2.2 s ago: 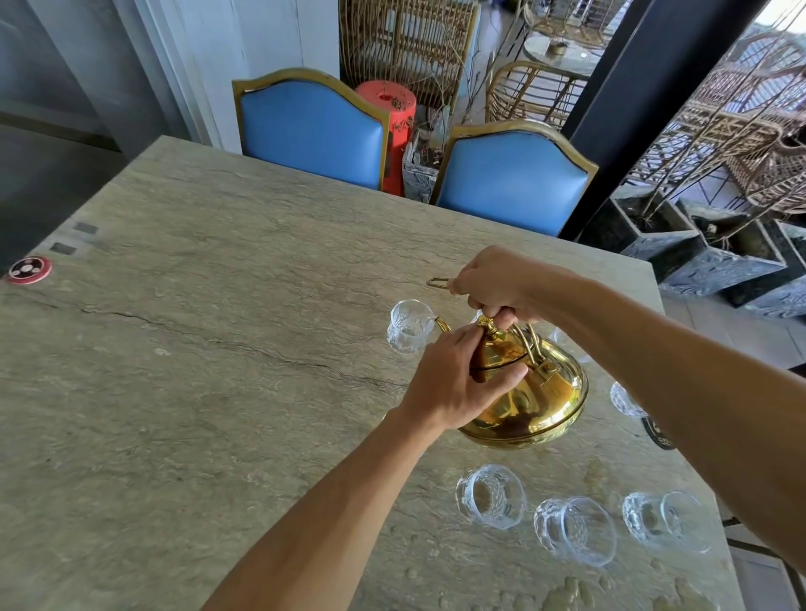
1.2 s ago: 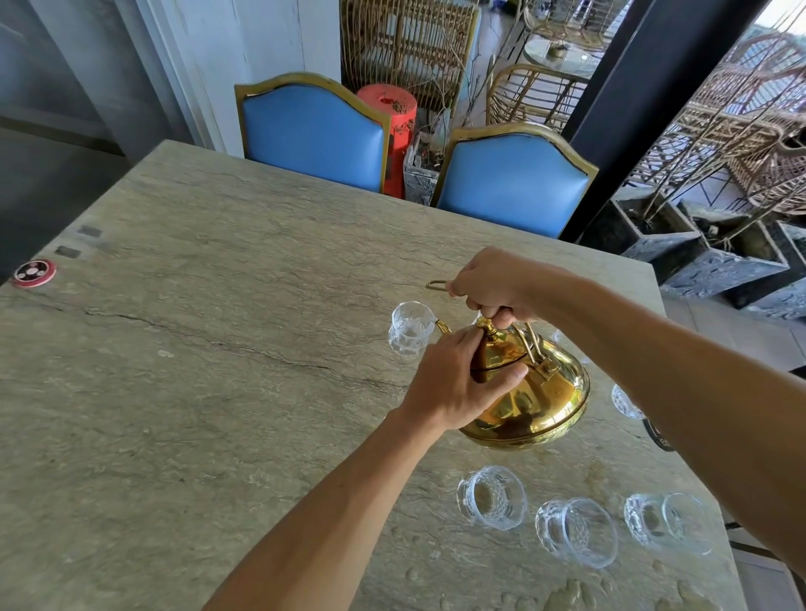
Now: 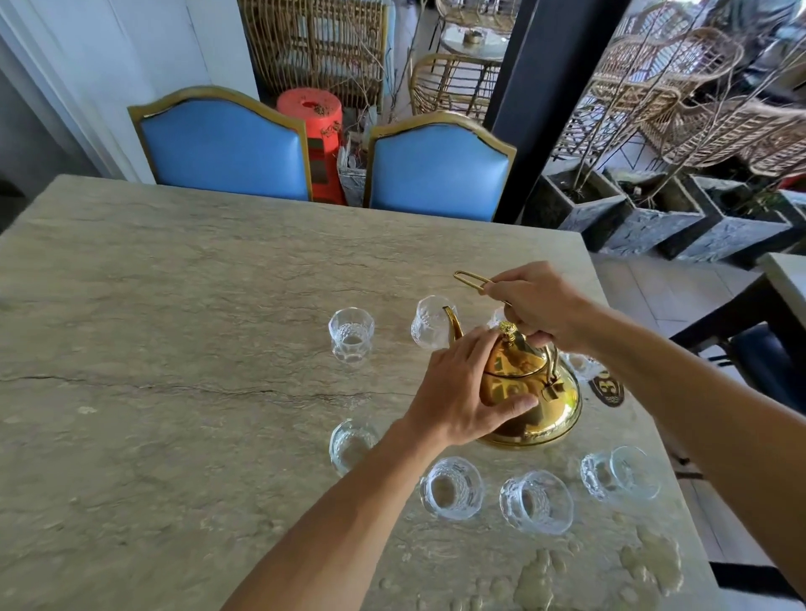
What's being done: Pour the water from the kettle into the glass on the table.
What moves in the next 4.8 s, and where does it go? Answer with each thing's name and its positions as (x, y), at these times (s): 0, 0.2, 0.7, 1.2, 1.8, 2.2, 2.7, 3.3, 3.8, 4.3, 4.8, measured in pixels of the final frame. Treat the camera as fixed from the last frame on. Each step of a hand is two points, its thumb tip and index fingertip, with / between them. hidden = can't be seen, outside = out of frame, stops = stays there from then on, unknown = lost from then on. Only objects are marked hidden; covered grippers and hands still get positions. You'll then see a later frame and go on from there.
gold metal kettle: (523, 387) (529, 384) (529, 371) (530, 367) (531, 368) (532, 369) (534, 367) (535, 369) (533, 371) (542, 380) (602, 403)
left hand: (535, 394)/(496, 330) (538, 387)/(498, 326) (534, 367)/(507, 322) (532, 359)/(508, 325) (531, 357)/(508, 321) (529, 355)/(507, 315) (532, 354)/(506, 314) (529, 357)/(506, 317) (537, 364)/(511, 322) (555, 383)/(521, 327) (613, 407)/(577, 336)
right hand: (487, 288)/(477, 297) (487, 285)/(480, 296) (476, 277)/(475, 291) (475, 280)/(472, 289) (475, 279)/(478, 290) (472, 281)/(475, 293) (473, 279)/(474, 292) (473, 280)/(476, 291) (478, 279)/(478, 287) (517, 282)/(509, 291) (582, 297)/(571, 305)

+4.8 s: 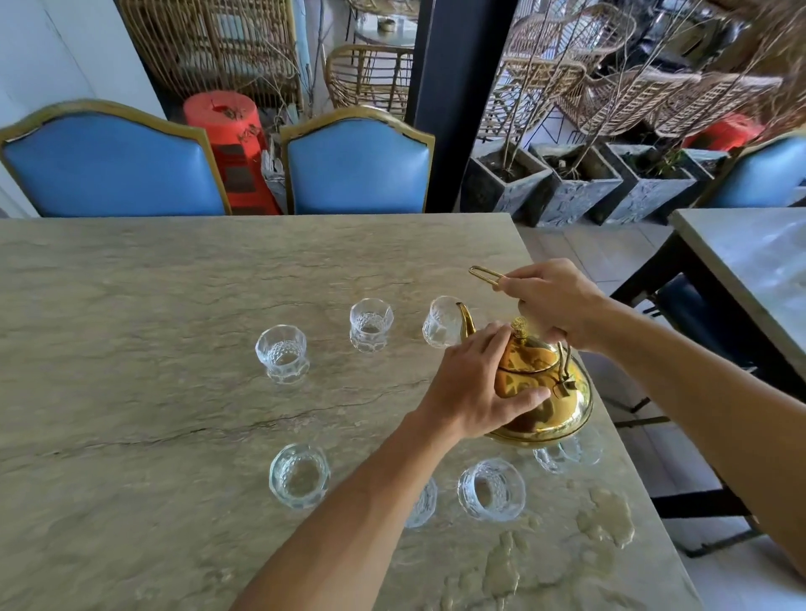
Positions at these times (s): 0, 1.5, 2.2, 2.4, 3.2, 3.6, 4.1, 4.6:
gold metal kettle: (534, 384) (546, 369) (544, 367) (545, 366) (545, 367) (546, 367) (547, 366) (545, 374)
left hand: (544, 386)/(505, 320) (545, 355)/(524, 334) (540, 353)/(517, 324) (540, 351)/(518, 329) (539, 351)/(516, 343) (539, 351)/(519, 341) (542, 349)/(521, 343) (548, 363)/(520, 344)
right hand: (501, 283)/(492, 292) (490, 279)/(490, 292) (485, 279)/(479, 290) (486, 278)/(479, 286) (485, 280)/(479, 286) (484, 280)/(479, 287) (483, 279)/(483, 286) (497, 276)/(497, 287)

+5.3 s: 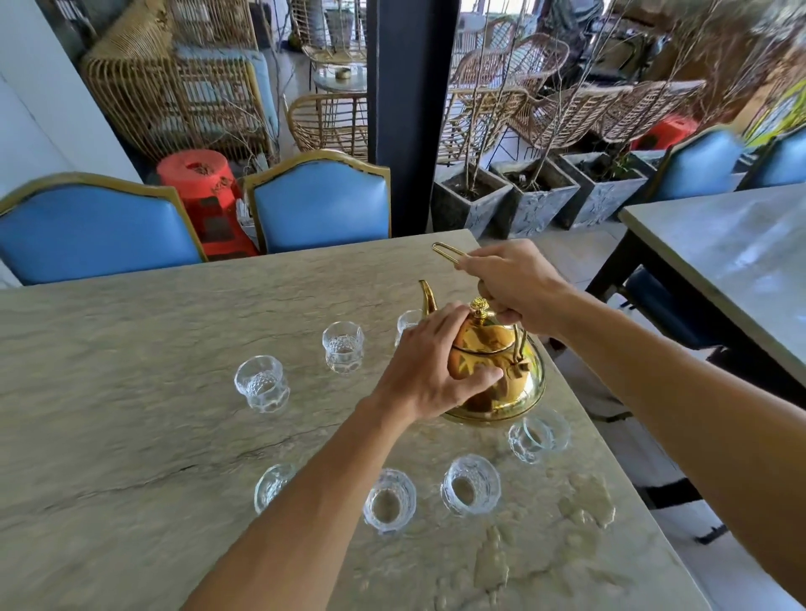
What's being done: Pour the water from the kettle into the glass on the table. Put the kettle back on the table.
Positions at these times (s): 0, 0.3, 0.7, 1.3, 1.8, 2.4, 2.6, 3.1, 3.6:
gold metal kettle: (487, 360) (457, 370) (345, 423) (125, 578) outside outside outside outside outside
left hand: (500, 364)/(466, 305) (469, 375)/(435, 303) (355, 438)/(327, 318) (133, 594)/(119, 463) outside/(33, 540) outside/(68, 577) outside/(61, 567) outside/(56, 552) outside/(57, 598)
right hand: (465, 260)/(461, 278) (437, 251)/(420, 262) (325, 265)/(300, 270) (36, 440)/(16, 452) outside outside outside outside outside

